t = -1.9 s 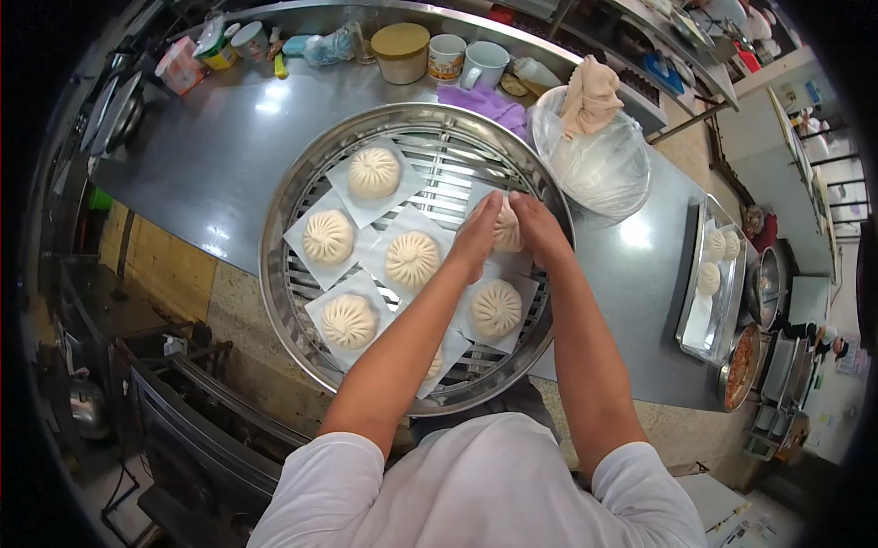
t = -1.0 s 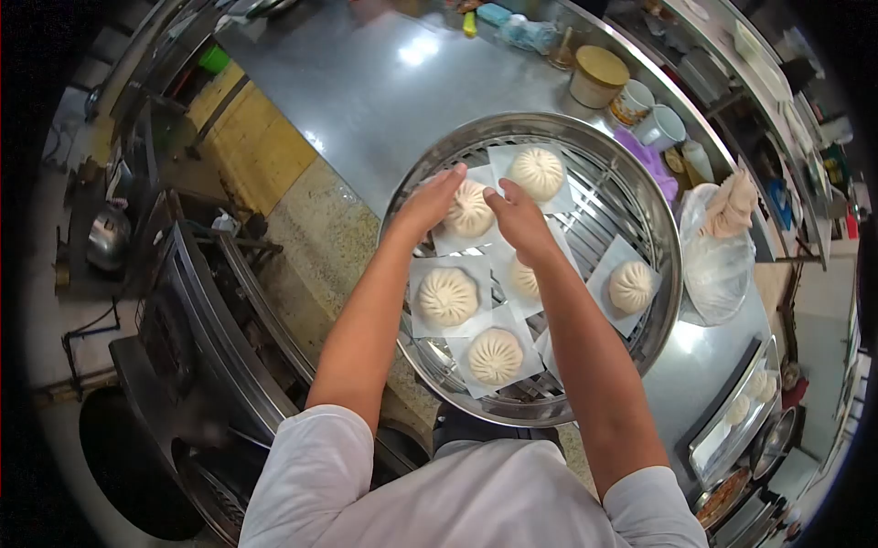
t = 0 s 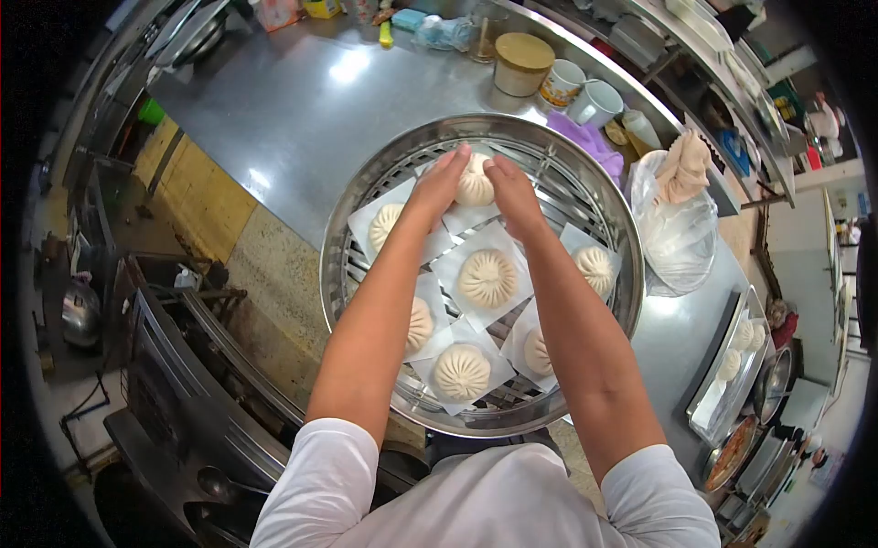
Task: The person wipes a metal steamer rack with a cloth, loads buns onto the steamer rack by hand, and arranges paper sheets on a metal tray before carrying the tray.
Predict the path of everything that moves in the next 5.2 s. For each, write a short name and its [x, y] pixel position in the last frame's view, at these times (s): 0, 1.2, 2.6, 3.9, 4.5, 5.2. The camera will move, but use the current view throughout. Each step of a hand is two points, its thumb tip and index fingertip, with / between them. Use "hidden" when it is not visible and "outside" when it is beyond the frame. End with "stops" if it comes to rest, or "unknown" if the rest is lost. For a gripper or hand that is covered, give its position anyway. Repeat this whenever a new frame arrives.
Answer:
pleated white bun on paper square: [728, 364] [728, 364] [741, 408] [550, 196] [554, 203] [554, 203]
left hand: [464, 147]/[462, 152] [745, 392]/[735, 381] [749, 389]/[744, 389] [551, 159]/[537, 164] [523, 178]/[511, 157] [621, 266]/[617, 236]
right hand: [486, 163]/[492, 160] [743, 380]/[750, 376] [739, 421]/[759, 396] [555, 208]/[569, 185] [603, 253]/[616, 227] [639, 317]/[644, 304]

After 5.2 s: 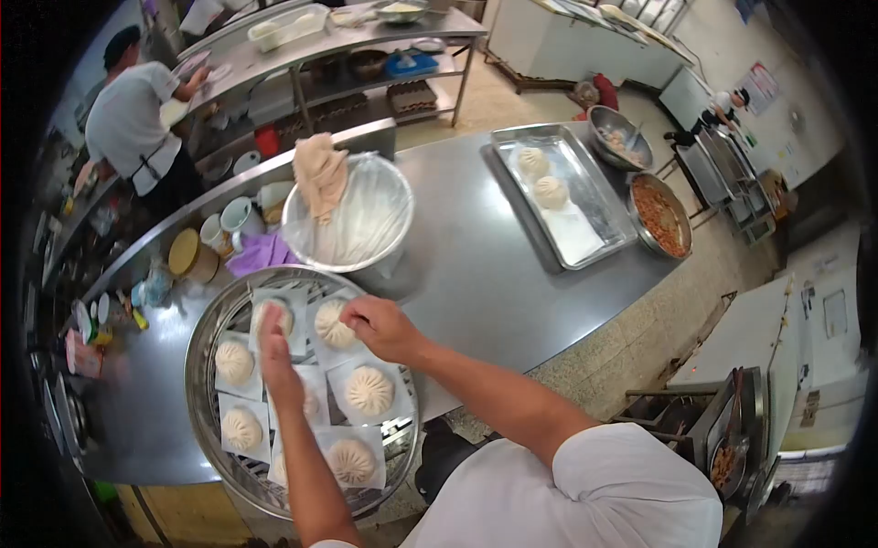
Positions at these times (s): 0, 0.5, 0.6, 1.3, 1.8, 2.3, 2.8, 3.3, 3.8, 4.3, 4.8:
pleated white bun on paper square: [550, 192] [550, 192] [550, 192] [550, 192] [544, 191] [581, 186] [505, 259] stops
pleated white bun on paper square: [532, 163] [532, 163] [532, 163] [532, 163] [532, 163] [532, 163] [532, 163] [532, 163] [528, 166] [543, 159] [485, 218]
left hand: [277, 336]/[278, 311] [572, 314]/[561, 303] [605, 300]/[591, 294] [552, 190]/[535, 194] [544, 175]/[539, 180] [531, 186]/[530, 188] [489, 284]/[491, 255] [515, 240]/[484, 250] [521, 153]/[521, 154] [545, 150]/[526, 152] [479, 217]/[461, 228]
right hand: [351, 325]/[345, 314] [589, 320]/[588, 319] [620, 313]/[616, 312] [610, 231]/[606, 218] [546, 206]/[537, 179] [585, 184]/[567, 174] [519, 276]/[492, 247] [517, 223]/[505, 203] [526, 144]/[518, 147] [546, 142]/[533, 144] [512, 181]/[500, 187]

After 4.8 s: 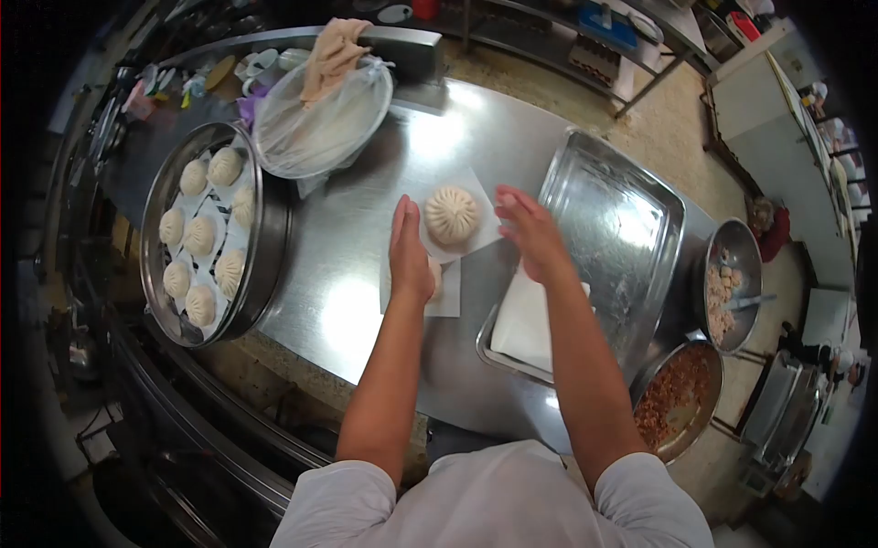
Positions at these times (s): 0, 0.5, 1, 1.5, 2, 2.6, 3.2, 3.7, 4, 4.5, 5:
rectangular metal tray: [593, 260] [586, 270] [580, 300] [651, 411] [705, 412] [779, 364] [799, 264] [797, 207] [783, 182] [785, 147] [769, 92]
stack of white paper sheets: [532, 323] [542, 323] [549, 395] [614, 465] [673, 454] [778, 437] [815, 338] [819, 276] [815, 236] [813, 189] [790, 115]
left hand: [408, 210]/[409, 204] [512, 315]/[503, 307] [488, 386]/[478, 361] [597, 515]/[581, 482] [658, 505]/[649, 483] [759, 451]/[746, 435] [807, 346]/[797, 329] [818, 283]/[802, 269] [811, 245]/[797, 233] [811, 186]/[798, 179] [786, 108]/[777, 106]
right hand: [507, 201]/[500, 197] [545, 330]/[569, 291] [554, 392]/[581, 343] outside [711, 542]/[716, 533] [766, 470]/[773, 451] [807, 340]/[813, 321] [813, 273]/[817, 251] [809, 235]/[811, 209] [809, 184]/[807, 168] [789, 118]/[789, 115]

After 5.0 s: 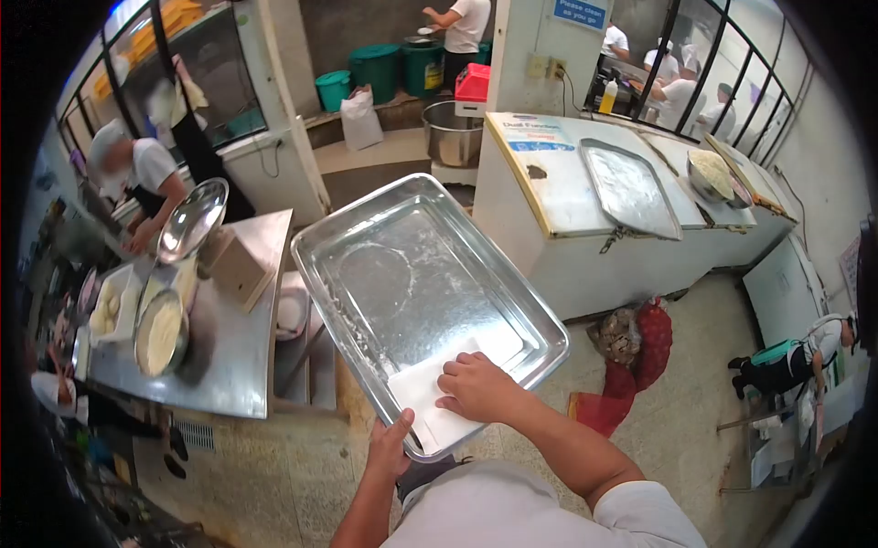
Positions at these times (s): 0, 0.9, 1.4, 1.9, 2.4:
rectangular metal tray: [428, 310] [403, 114] [399, 76] [424, 65] [443, 58]
stack of white paper sheets: [442, 397] [405, 139] [393, 93] [413, 78] [423, 67]
left hand: [408, 410]/[406, 394] [385, 143]/[386, 152] [377, 96]/[379, 104] [396, 74]/[396, 83] [409, 62]/[412, 71]
right hand: [443, 407]/[447, 388] [420, 153]/[407, 147] [392, 101]/[393, 98] [426, 81]/[421, 88] [421, 69]/[427, 74]

